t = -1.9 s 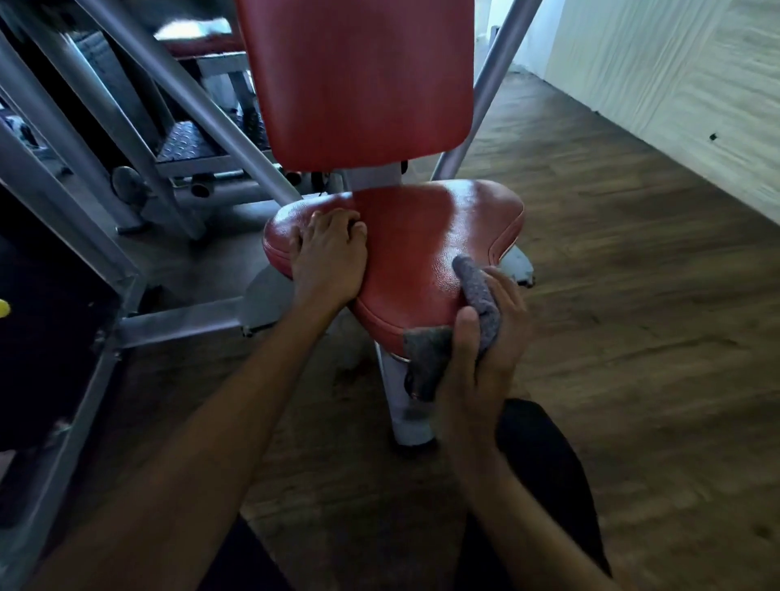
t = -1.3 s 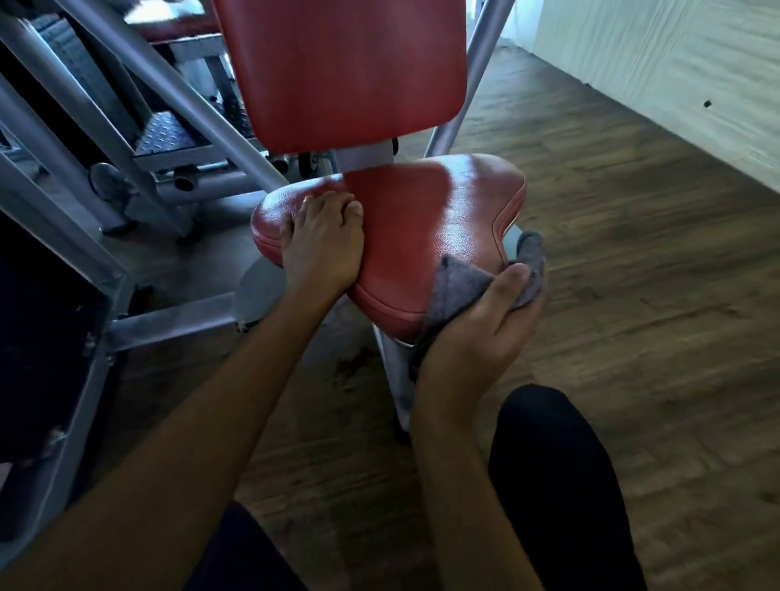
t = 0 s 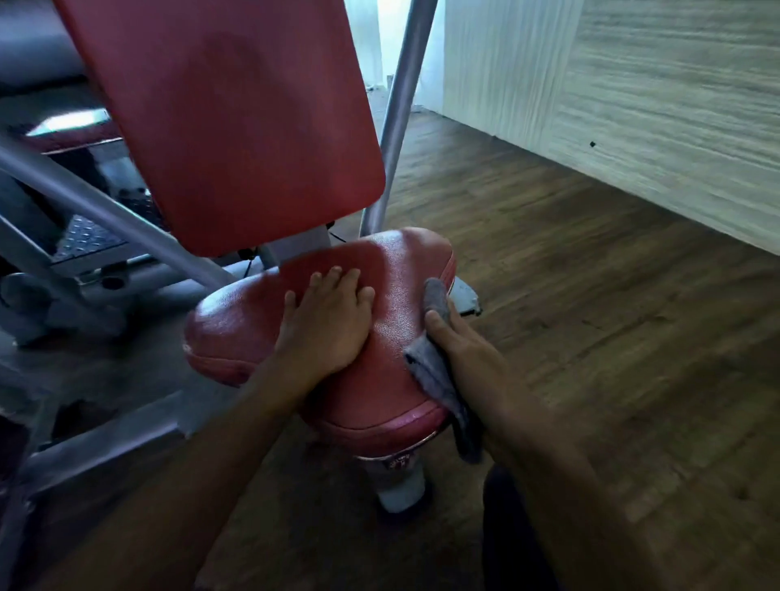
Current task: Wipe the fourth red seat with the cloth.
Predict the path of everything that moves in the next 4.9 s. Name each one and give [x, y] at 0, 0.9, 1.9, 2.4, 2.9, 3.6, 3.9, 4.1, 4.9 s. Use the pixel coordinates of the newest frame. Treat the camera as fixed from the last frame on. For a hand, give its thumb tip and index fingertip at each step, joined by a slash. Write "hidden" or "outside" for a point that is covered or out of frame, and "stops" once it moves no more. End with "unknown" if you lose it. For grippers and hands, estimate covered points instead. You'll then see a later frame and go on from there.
grey cloth: [433, 363] [445, 278] [418, 262] [416, 257] [395, 260] [369, 271] [366, 275] [369, 276] hidden
left hand: [367, 285]/[355, 264] [422, 235]/[393, 230] [400, 246]/[386, 229] [398, 244]/[384, 228] [290, 326]/[270, 325] [299, 328]/[269, 325] stops
right hand: [421, 303]/[423, 279] [446, 258]/[472, 249] [436, 222]/[419, 219] [432, 214]/[410, 213] [320, 281]/[293, 285] [334, 297]/[306, 280] [335, 297]/[315, 285] [336, 293]/[317, 287] unknown

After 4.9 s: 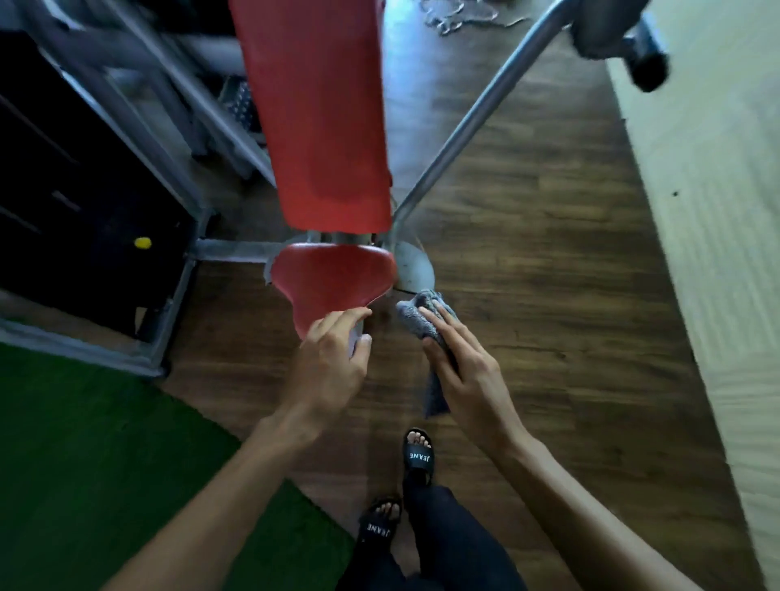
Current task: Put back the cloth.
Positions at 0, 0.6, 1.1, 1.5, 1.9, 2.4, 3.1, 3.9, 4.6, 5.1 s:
grey cloth: [425, 327] outside outside outside outside outside outside outside outside outside
left hand: [366, 335]/[369, 307] [741, 424]/[760, 401] unknown
right hand: [425, 338]/[422, 304] outside unknown

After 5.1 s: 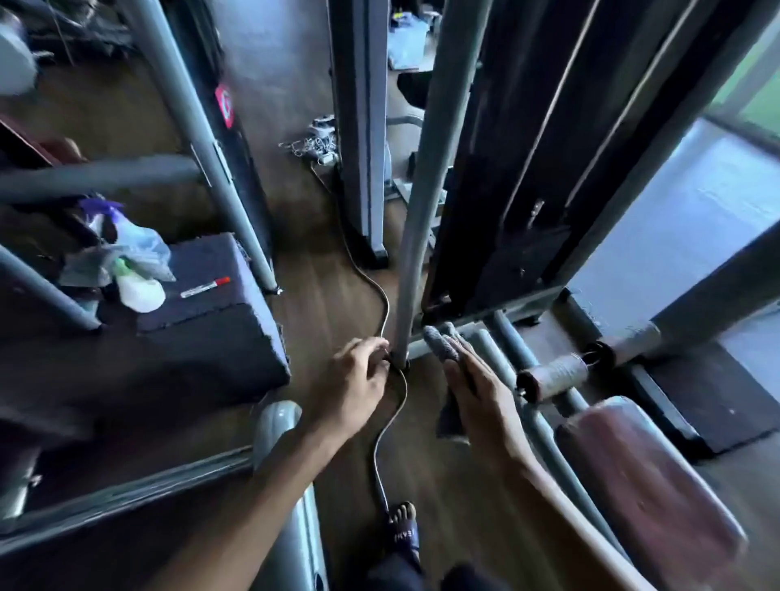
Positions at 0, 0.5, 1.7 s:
grey cloth: [446, 359] [338, 192] [190, 135]
left hand: [381, 366]/[386, 348] [304, 212]/[302, 200] [174, 146]/[165, 148]
right hand: [447, 361]/[438, 331] [340, 191]/[331, 176] [190, 131]/[178, 133]

